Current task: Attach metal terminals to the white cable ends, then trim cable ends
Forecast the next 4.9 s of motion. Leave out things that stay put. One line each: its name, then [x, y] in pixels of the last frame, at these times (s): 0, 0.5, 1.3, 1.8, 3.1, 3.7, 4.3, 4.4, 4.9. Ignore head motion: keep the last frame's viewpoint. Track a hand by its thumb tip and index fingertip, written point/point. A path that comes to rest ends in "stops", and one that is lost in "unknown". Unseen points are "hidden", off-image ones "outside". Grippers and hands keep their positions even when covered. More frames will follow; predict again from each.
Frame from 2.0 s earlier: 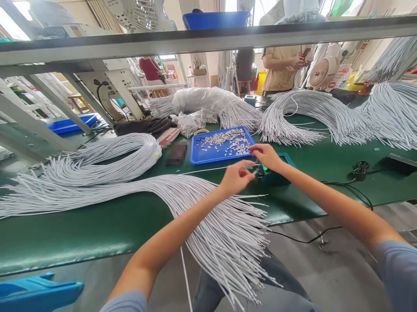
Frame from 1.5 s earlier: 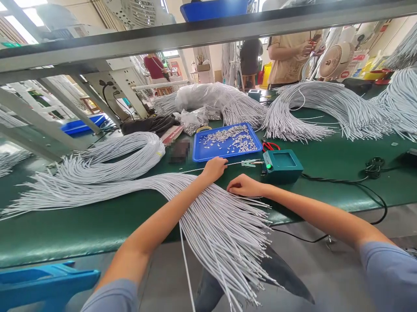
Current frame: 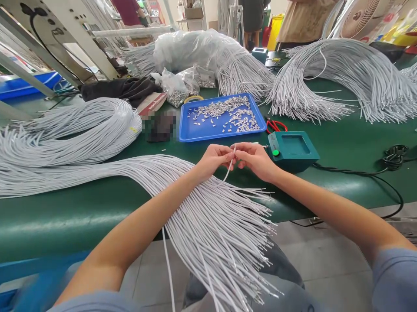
left hand: [241, 156]/[236, 161] [240, 159]/[238, 162] [244, 162]/[238, 162] [243, 157]/[238, 159] [248, 163]/[243, 160] [244, 157]/[241, 159] [242, 153]/[239, 155] [243, 154]/[240, 156] [245, 159]/[241, 161]
right hand: [233, 153]/[229, 150] [242, 143]/[245, 147] [238, 151]/[238, 141] [242, 148]/[239, 137] [238, 153]/[241, 141] [243, 153]/[237, 136] [245, 152]/[239, 140] [245, 150]/[240, 140] [235, 150]/[238, 153]

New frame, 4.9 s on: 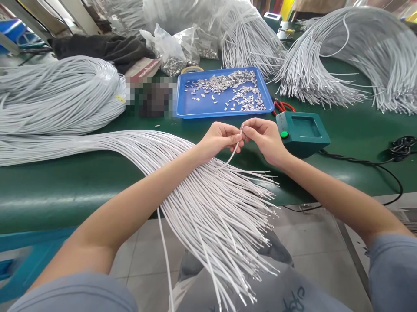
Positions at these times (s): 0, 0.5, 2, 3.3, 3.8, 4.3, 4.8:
left hand: [250, 137]/[244, 142] [248, 133]/[243, 138] [251, 140]/[243, 142] [239, 130]/[238, 130] [238, 135]/[240, 125] [238, 132]/[238, 121] [242, 134]/[240, 122]
right hand: [239, 128]/[241, 132] [245, 124]/[241, 123] [243, 131]/[236, 126] [262, 111]/[258, 112] [262, 132]/[261, 132] [250, 121]/[240, 111] [236, 122]/[242, 118]

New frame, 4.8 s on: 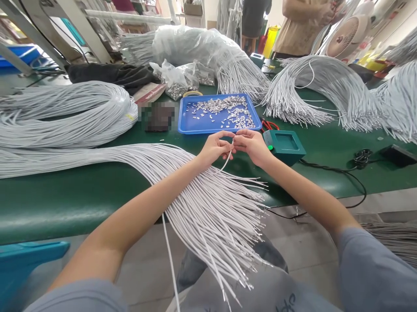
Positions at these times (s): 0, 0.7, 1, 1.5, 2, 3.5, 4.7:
teal box device with clamp: [286, 146] [286, 146] [286, 146] [286, 147] [284, 145] [279, 151] [285, 145]
left hand: [237, 147]/[235, 138] [239, 148]/[236, 139] [237, 148]/[235, 140] [234, 148]/[235, 141] [235, 152]/[237, 144] [232, 153]/[232, 146] [261, 195]/[256, 195]
right hand: [232, 138]/[237, 135] [233, 140]/[235, 131] [233, 142]/[233, 134] [250, 145]/[251, 141] [250, 148]/[251, 147] [259, 132]/[249, 131] [227, 175]/[221, 181]

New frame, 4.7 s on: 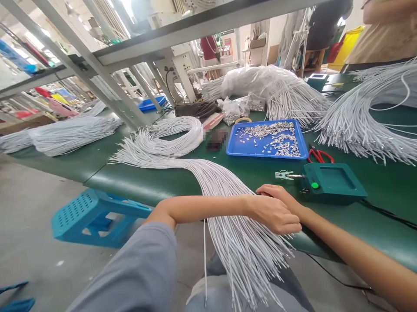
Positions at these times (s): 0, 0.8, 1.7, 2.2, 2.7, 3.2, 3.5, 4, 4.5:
long bundle of white cables: [203, 170] [203, 170] [199, 168] [199, 164] [198, 165] [200, 162] stops
teal box device with clamp: [332, 183] [332, 183] [384, 202] [412, 179] outside stops
red-handled scissors: [319, 156] [319, 156] [319, 156] [319, 156] [315, 150] [328, 152] [324, 154] [321, 158] [325, 156]
left hand: [293, 228]/[289, 226] [172, 232]/[183, 230] [239, 219]/[253, 217] [266, 196]/[279, 204] [297, 187]/[313, 206] [310, 217]/[316, 245] [285, 292]/[276, 295] [265, 189]/[265, 165] [265, 218]/[272, 181]
right hand: [262, 196]/[256, 199] [280, 173]/[270, 172] [375, 176]/[360, 165] outside/[398, 150] [305, 150]/[311, 145] [324, 157]/[331, 145] [320, 157]/[323, 145] [315, 156]/[319, 145] [315, 155]/[322, 149]

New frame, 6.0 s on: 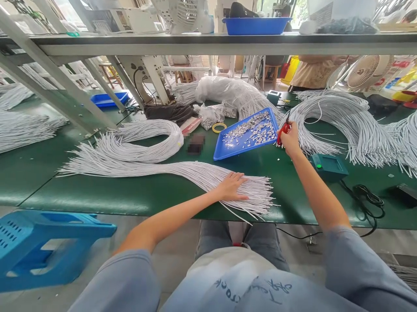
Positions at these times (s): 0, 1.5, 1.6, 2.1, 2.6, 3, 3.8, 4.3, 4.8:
red-handled scissors: [285, 129] [279, 139] [281, 140] [280, 147] [280, 159] [285, 161] stops
blue tray of metal terminals: [248, 135] [243, 140] [246, 141] [244, 144] [246, 150] stops
left hand: [249, 199]/[248, 179] [248, 199]/[247, 179] [248, 199]/[247, 179] [247, 198]/[247, 179] [210, 148]/[216, 147] [209, 141]/[217, 136] [218, 134]/[221, 135] [214, 135]/[215, 135] [216, 132]/[218, 132]
right hand: [275, 130]/[283, 124] [274, 141]/[277, 136] [274, 143]/[276, 137] [275, 149]/[275, 143] [276, 159]/[277, 155] [278, 159]/[282, 157] stops

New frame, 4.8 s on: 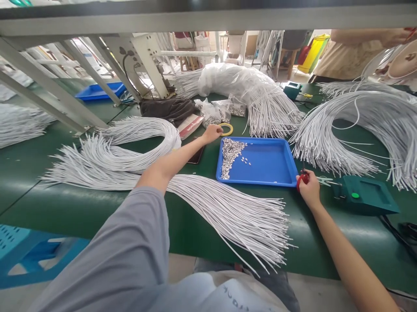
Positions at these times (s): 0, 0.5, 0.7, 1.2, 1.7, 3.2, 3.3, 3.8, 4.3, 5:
left hand: [221, 133]/[224, 133] [224, 136]/[229, 137] [225, 139]/[230, 137] [228, 143]/[231, 140] [237, 146]/[235, 138] [196, 170]/[198, 174] [196, 171]/[197, 176] [231, 143]/[231, 145] [229, 167]/[232, 160] [229, 169]/[235, 146]

